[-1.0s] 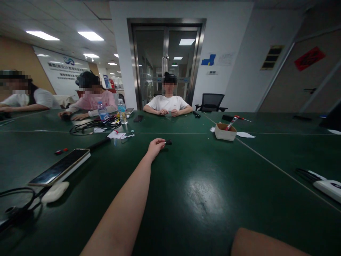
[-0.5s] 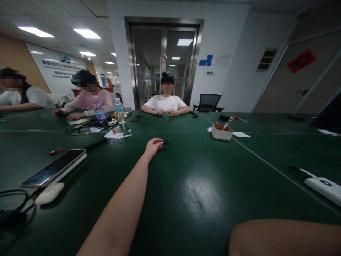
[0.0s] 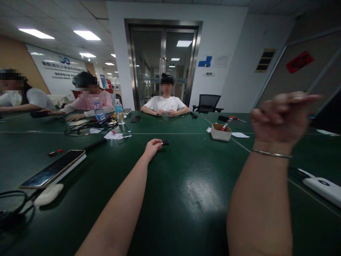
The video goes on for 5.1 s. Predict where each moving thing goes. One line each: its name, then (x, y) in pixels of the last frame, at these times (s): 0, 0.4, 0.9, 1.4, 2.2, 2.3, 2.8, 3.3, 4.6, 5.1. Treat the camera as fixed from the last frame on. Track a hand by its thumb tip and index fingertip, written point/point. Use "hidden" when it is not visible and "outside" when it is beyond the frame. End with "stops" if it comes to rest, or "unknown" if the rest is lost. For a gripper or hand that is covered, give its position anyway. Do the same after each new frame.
right hand: (266, 96)/(249, 105) (168, 137)/(168, 137) (168, 145)/(168, 142) stops

